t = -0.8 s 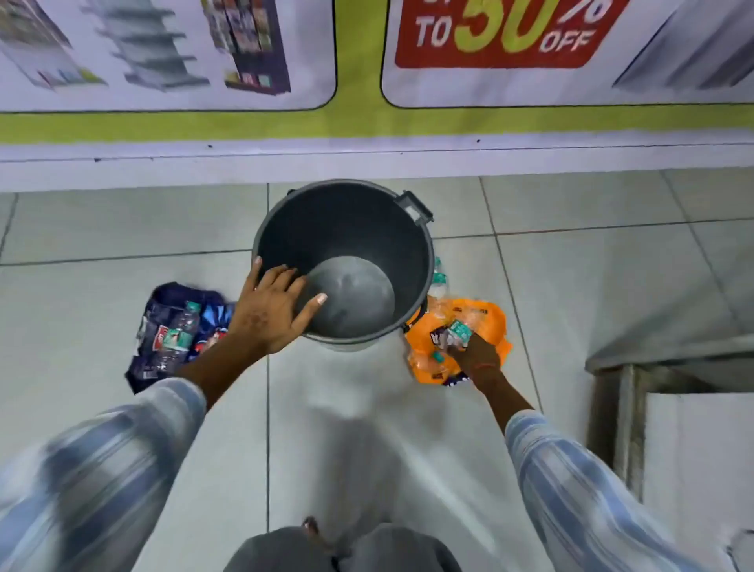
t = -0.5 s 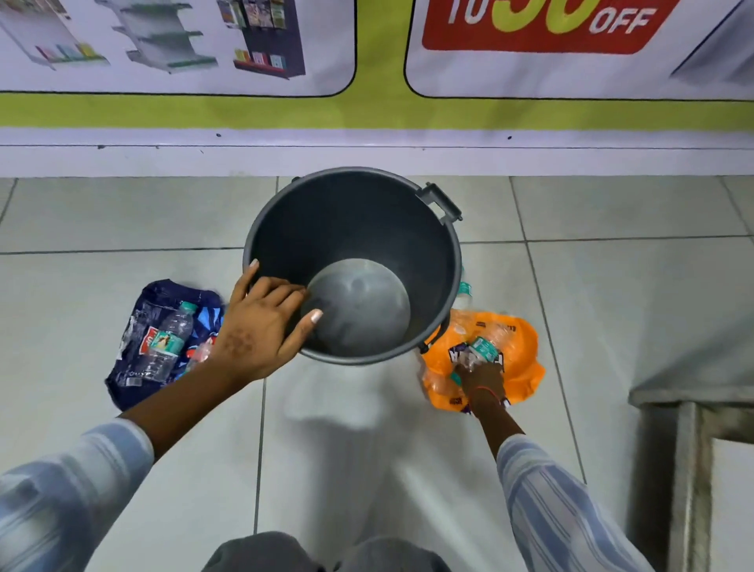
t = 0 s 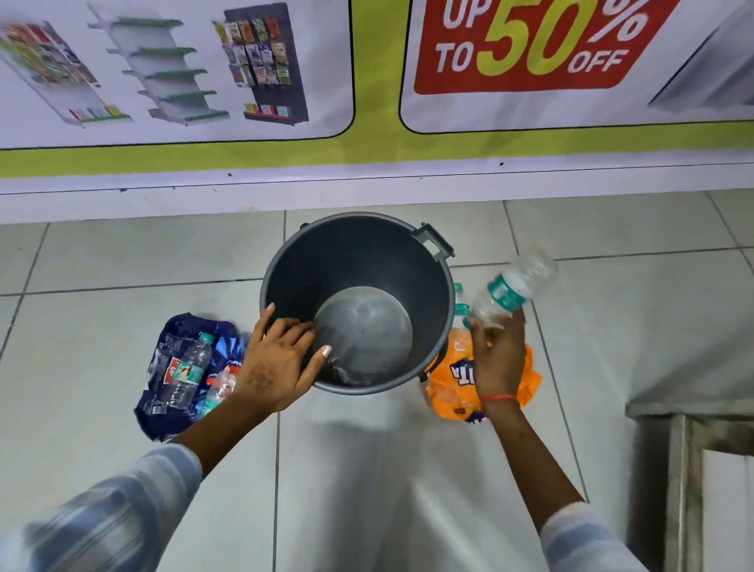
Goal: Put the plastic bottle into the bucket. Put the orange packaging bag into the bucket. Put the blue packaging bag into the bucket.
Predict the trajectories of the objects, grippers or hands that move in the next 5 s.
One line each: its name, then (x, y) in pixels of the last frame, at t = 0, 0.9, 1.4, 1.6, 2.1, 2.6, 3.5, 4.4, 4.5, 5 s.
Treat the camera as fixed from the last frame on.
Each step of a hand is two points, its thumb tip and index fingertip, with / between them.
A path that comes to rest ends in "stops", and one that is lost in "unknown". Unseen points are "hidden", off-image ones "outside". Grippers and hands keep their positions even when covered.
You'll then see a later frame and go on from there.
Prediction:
clear plastic bottle with green label: (510, 289) (340, 352) (340, 352) (340, 352) (340, 352) (340, 352) hidden hidden hidden hidden
clear plastic bottle with green label: (459, 309) (468, 297) (381, 275) (371, 325) (371, 325) (371, 325) hidden hidden hidden hidden
orange Fanta packaging bag: (474, 375) (474, 375) (474, 375) (474, 375) (480, 367) (394, 218) (374, 301) stops
clear plastic bottle with green label: (219, 390) (219, 390) (219, 390) (219, 390) (219, 390) (219, 390) (219, 390) (205, 292) (232, 265) (305, 335)
left hand: (328, 343)/(315, 339) (326, 341)/(309, 310) (329, 341)/(310, 312) (330, 340)/(308, 313) (329, 341)/(307, 321) (312, 348)/(296, 306) (248, 384)/(219, 352) (218, 309)/(161, 275) (258, 283)/(202, 244) (213, 340)/(172, 331)
right hand: (476, 326)/(501, 307) (462, 312)/(480, 313) (464, 300)/(506, 280) (441, 372)/(476, 351) (457, 372)/(456, 358) (428, 293)/(423, 261) (360, 345)/(401, 310) (370, 350)/(402, 317) (369, 350)/(401, 318) (369, 346)/(400, 307)

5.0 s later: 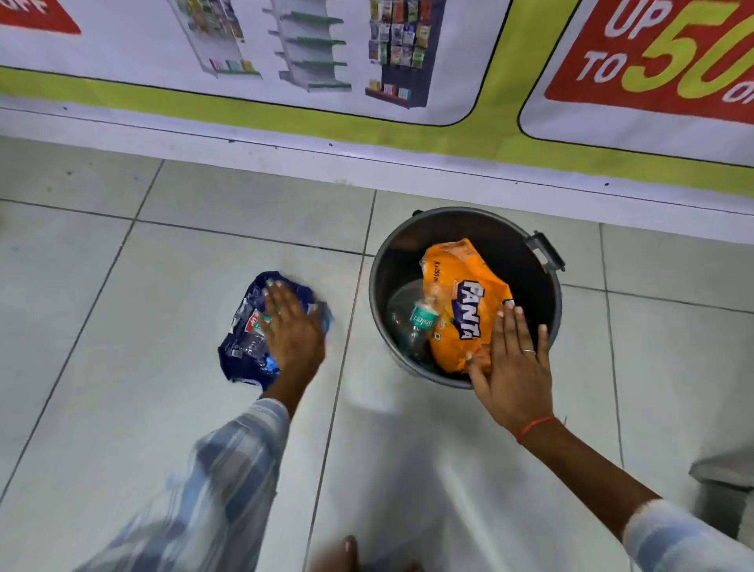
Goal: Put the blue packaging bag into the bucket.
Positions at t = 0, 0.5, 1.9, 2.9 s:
clear plastic bottle with green label: (258, 339) (276, 324) (436, 337) hidden
blue packaging bag: (264, 330) (264, 330) (277, 333) (472, 276)
left hand: (312, 303)/(277, 286) (285, 350)/(260, 321) (310, 377)/(292, 353) (462, 340)/(443, 305)
right hand: (472, 345)/(502, 314) (465, 347)/(498, 316) (481, 354)/(497, 316) (512, 353)/(541, 319)

